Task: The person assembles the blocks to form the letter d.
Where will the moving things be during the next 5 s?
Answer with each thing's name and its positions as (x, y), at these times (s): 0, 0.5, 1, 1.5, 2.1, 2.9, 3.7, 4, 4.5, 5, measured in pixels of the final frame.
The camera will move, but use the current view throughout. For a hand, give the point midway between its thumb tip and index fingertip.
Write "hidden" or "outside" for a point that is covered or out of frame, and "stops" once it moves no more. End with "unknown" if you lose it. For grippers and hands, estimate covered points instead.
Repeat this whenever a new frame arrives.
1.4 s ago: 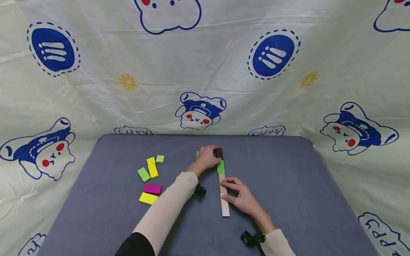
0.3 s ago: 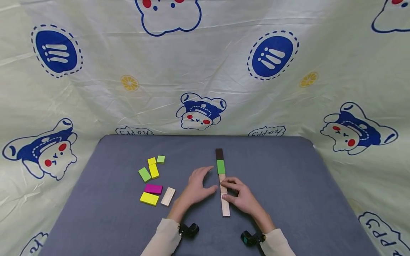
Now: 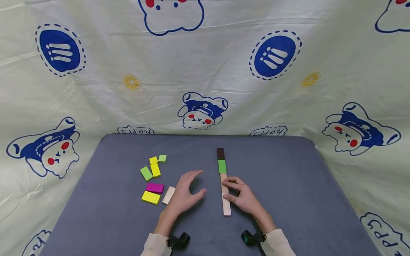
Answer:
plain wooden block: (168, 196) (168, 196) (169, 195) (171, 194) (172, 195) (188, 189) (205, 178) (207, 175) (211, 174) (213, 173)
left hand: (211, 179) (192, 186) (179, 190) (181, 194) (183, 193) (199, 187) (214, 176) (216, 174) (221, 172) (222, 172)

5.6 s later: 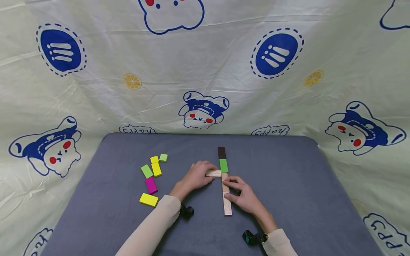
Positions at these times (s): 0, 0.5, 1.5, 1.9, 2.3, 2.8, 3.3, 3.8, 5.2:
long yellow block: (149, 200) (149, 200) (149, 200) (149, 200) (149, 200) (149, 200) (151, 202) (152, 203) (181, 181)
left hand: (223, 172) (223, 172) (205, 180) (188, 185) (170, 187) (163, 194) (166, 200) (166, 202) (194, 180)

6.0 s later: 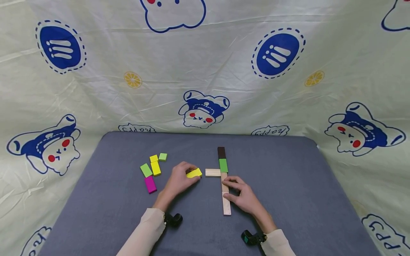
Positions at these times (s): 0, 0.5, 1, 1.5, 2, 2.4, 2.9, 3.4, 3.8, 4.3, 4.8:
left hand: (206, 173) (208, 172) (209, 173) (209, 172) (209, 173) (209, 173) (209, 172) (206, 173) (201, 175) (187, 175) (173, 172)

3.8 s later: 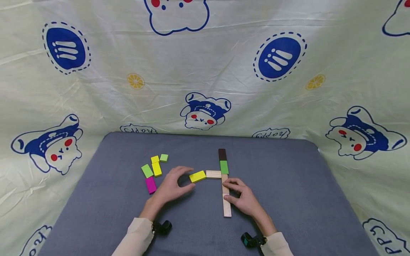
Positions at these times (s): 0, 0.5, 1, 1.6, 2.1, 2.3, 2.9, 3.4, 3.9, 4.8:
long yellow block: (157, 169) (157, 169) (157, 169) (160, 169) (165, 172) (165, 172) (165, 173) (166, 173) (172, 176) (180, 186)
left hand: (202, 176) (188, 176) (174, 173) (169, 170) (176, 171) (176, 170) (175, 171) (175, 172) (181, 175) (190, 185)

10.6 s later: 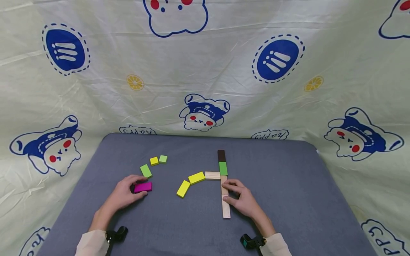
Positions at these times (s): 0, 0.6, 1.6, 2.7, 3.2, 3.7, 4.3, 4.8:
magenta block: (143, 187) (145, 188) (159, 191) (172, 195) (177, 205) (178, 211) stops
left hand: (155, 184) (157, 186) (171, 190) (184, 195) (188, 205) (189, 211) (182, 204) (185, 204)

